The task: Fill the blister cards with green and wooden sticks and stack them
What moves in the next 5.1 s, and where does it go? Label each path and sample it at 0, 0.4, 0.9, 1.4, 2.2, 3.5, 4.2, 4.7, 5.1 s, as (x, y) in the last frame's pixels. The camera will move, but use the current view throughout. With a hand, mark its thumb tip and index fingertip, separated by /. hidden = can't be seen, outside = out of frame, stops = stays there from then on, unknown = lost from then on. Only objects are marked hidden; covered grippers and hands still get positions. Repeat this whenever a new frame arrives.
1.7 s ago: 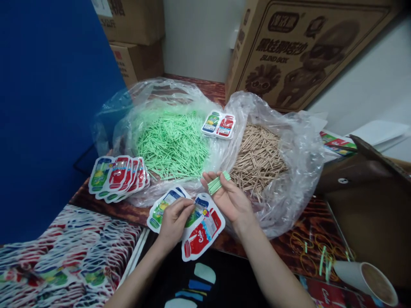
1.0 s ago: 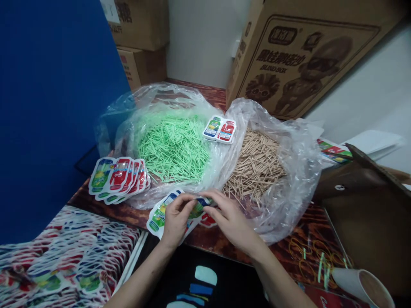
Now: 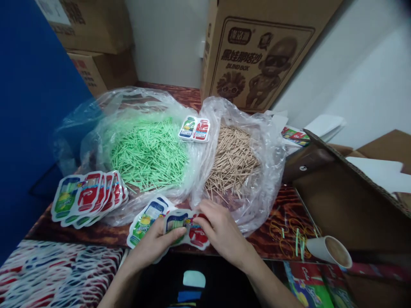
green and red soda-print pouch: (187, 228) (191, 229) (188, 224) (186, 223) (208, 187) (172, 199) (169, 208) (176, 209) (190, 199)
small bunch of wooden sticks: hidden hidden hidden hidden (229, 192) hidden (231, 188) (220, 197) (219, 198)
left hand: (185, 229)/(186, 230) (199, 227)/(199, 221) (195, 222)/(190, 232) (193, 222)/(189, 231) (218, 185)/(215, 184) (183, 195)/(181, 191) (179, 204)/(177, 200) (186, 205)/(184, 203) (200, 194)/(199, 191)
right hand: (194, 217)/(191, 219) (193, 213)/(206, 226) (220, 182)/(222, 185) (224, 180)/(223, 183) (226, 182)/(225, 185) (228, 190)/(224, 193) (223, 183)/(227, 185) (215, 197)/(213, 196) (214, 194)/(212, 192)

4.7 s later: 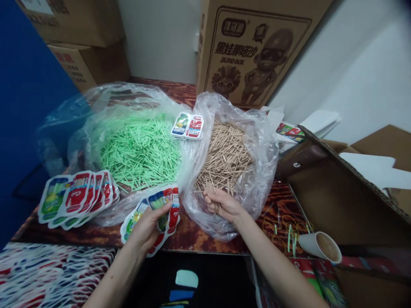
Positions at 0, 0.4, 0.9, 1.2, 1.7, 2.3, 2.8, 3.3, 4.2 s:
green and red soda-print pouch: (165, 209) (181, 198) (170, 207) (161, 209) (155, 213) (165, 215) (163, 217) (162, 221) (165, 221)
small bunch of wooden sticks: (212, 195) (211, 196) (207, 193) (207, 196) (206, 199) (205, 197) (205, 195) (205, 204) (204, 206)
left hand: (176, 205)/(174, 203) (190, 193)/(189, 190) (180, 201)/(179, 198) (171, 205)/(170, 201) (165, 208)/(165, 204) (172, 214)/(171, 211) (169, 217)/(169, 217) (169, 221)/(169, 218) (175, 221)/(173, 215)
right hand: (207, 195)/(205, 194) (205, 192)/(203, 191) (201, 191)/(201, 192) (202, 196)/(198, 196) (201, 198)/(197, 200) (207, 192)/(203, 189) (203, 191)/(201, 188) (200, 202)/(196, 205) (199, 205)/(193, 207)

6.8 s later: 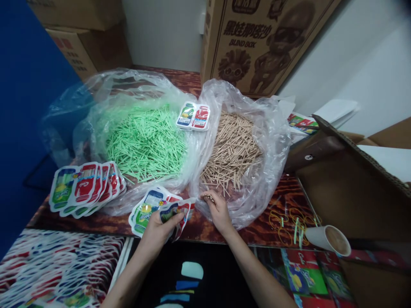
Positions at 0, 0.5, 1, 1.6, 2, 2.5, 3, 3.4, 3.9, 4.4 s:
green and red soda-print pouch: (176, 214) (176, 214) (177, 216) (175, 213) (175, 210) (174, 209) (175, 211) (192, 208) (189, 209) (191, 207)
small bunch of wooden sticks: (211, 199) (211, 199) (210, 199) (211, 199) (210, 199) (210, 198) (213, 197) (221, 182) (210, 184) hidden
left hand: (185, 214)/(186, 213) (186, 213)/(187, 211) (185, 215)/(186, 212) (185, 214)/(186, 212) (183, 211)/(183, 209) (183, 208)/(183, 205) (183, 209)/(185, 207) (198, 207)/(197, 211) (195, 205)/(195, 206) (189, 200)/(191, 199)
right hand: (206, 197)/(200, 199) (205, 197)/(200, 198) (206, 196)/(201, 198) (206, 196)/(200, 198) (205, 196)/(200, 198) (205, 196)/(200, 198) (207, 195)/(201, 196) (218, 177)/(216, 178) (207, 175)/(205, 178) (204, 189)/(198, 184)

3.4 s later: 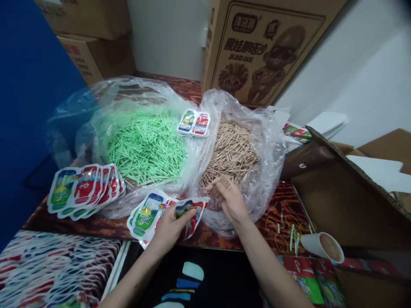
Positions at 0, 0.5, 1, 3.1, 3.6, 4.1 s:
small bunch of wooden sticks: (219, 187) (209, 188) hidden hidden hidden hidden
left hand: (197, 210)/(196, 215) (194, 209)/(194, 209) (188, 203)/(190, 203) unknown
right hand: (216, 182)/(214, 182) (207, 179)/(205, 182) (204, 193)/(198, 188) (177, 220)/(173, 226) (176, 219)/(172, 225) (178, 196)/(174, 200)

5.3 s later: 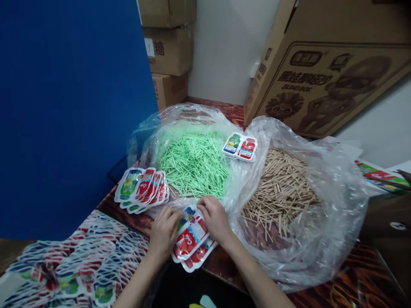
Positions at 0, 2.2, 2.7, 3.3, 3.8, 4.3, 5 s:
green and red soda-print pouch: (189, 233) (213, 167) (172, 190) (181, 215) (179, 225) (196, 231) (188, 231)
small bunch of green sticks: hidden hidden (221, 215) (227, 226) stops
left hand: (179, 218)/(184, 218) (206, 161)/(206, 164) (180, 185)/(180, 185) (187, 203)/(187, 203) (187, 213)/(183, 214) stops
right hand: (199, 204)/(197, 210) (199, 177)/(202, 179) (219, 215)/(215, 217) (221, 226)/(216, 229) stops

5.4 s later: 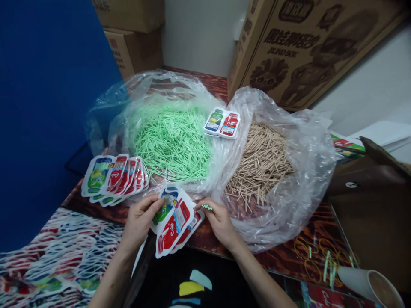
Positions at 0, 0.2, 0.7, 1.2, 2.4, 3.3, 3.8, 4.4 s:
green and red soda-print pouch: (173, 220) (172, 219) (179, 227) (185, 227) (190, 233) (208, 241) (218, 237) (219, 218)
small bunch of green sticks: (207, 207) (207, 205) (209, 206) (215, 206) (214, 204) (224, 201) (241, 185) (221, 193)
left hand: (165, 201)/(165, 200) (164, 201)/(166, 200) (170, 207)/(172, 209) (177, 207)/(178, 210) (182, 210)/(185, 212) (201, 215)/(205, 221) (211, 211)/(214, 218) (205, 203)/(210, 201)
right hand: (202, 207)/(195, 210) (203, 206)/(194, 209) (204, 205)/(196, 208) (209, 207)/(203, 210) (209, 204)/(202, 207) (219, 200)/(210, 201) (239, 178)/(233, 181) (224, 196)/(218, 181)

